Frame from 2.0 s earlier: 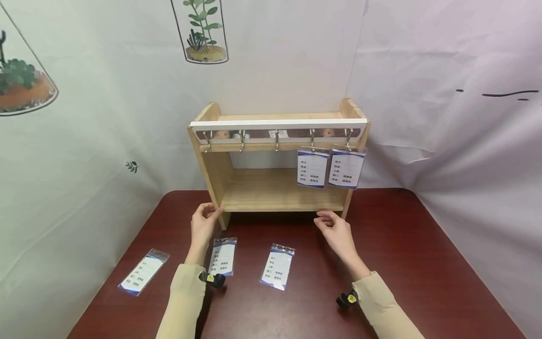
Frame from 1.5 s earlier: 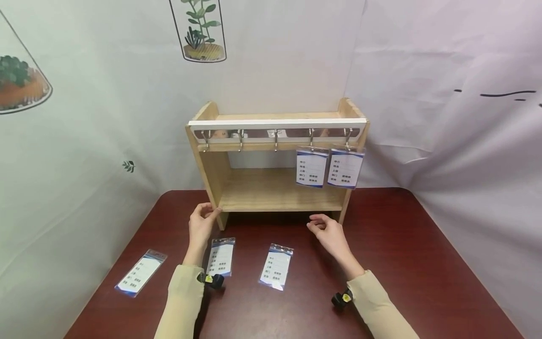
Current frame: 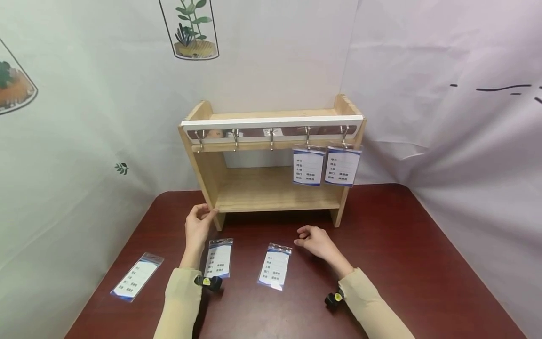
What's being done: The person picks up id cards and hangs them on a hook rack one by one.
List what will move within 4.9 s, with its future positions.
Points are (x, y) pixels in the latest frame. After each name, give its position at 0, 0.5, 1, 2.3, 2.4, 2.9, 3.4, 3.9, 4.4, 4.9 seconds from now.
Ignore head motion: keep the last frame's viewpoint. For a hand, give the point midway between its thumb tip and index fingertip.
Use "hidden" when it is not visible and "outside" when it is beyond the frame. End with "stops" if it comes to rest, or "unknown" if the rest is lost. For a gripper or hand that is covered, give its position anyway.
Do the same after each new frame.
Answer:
right hand: (293, 240) (290, 243) (288, 248) (286, 254) (285, 255) (285, 256) (286, 256) (286, 257) (282, 254) (277, 250)

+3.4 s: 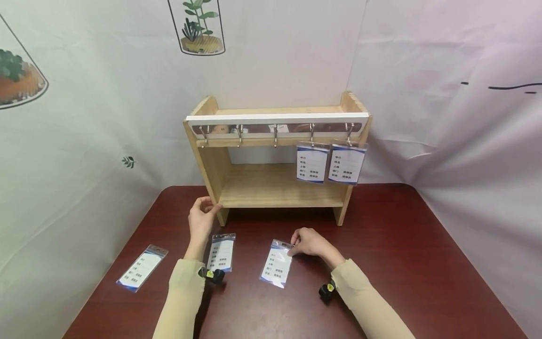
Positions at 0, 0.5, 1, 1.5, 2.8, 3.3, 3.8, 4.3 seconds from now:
white and blue ID card: (277, 265) (279, 267) (279, 266) (277, 263) (281, 238) (282, 225) (277, 212) (275, 200)
right hand: (288, 253) (288, 254) (284, 251) (279, 247) (285, 221) (288, 206) (283, 194) (282, 181)

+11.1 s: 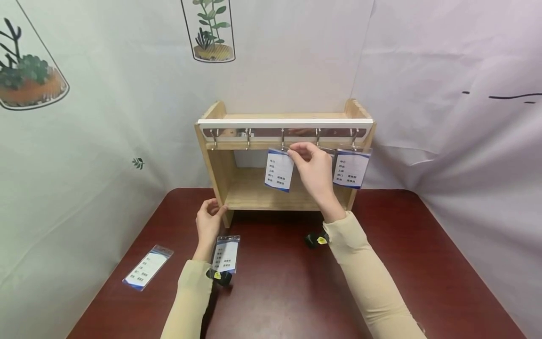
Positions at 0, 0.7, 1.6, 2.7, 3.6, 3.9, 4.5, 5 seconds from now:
right hand: (286, 148) (287, 149) (288, 152) (309, 160) (355, 163) (374, 167) (374, 188) (365, 199)

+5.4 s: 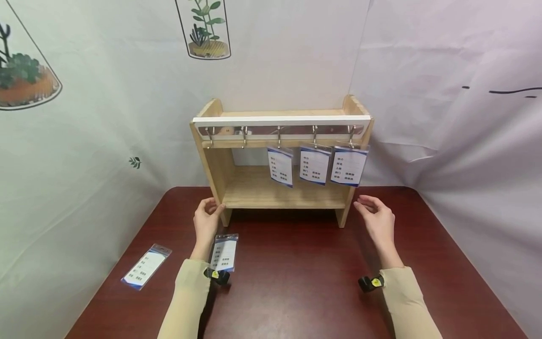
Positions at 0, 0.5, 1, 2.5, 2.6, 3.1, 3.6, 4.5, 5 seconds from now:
right hand: (357, 200) (352, 199) (349, 198) (344, 199) stops

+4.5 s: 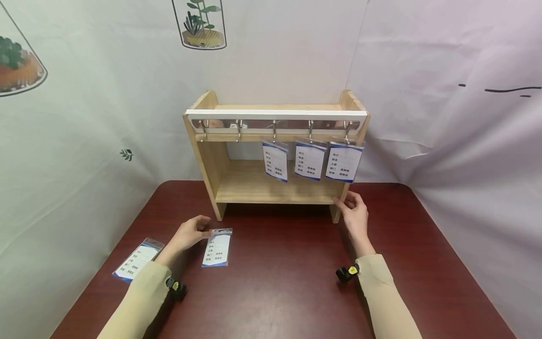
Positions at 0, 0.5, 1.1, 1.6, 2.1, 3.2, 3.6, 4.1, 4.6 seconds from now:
white and blue ID card: (217, 248) (217, 248) (217, 248) (217, 248) (217, 248) (217, 247) (217, 246) (217, 243) (221, 237)

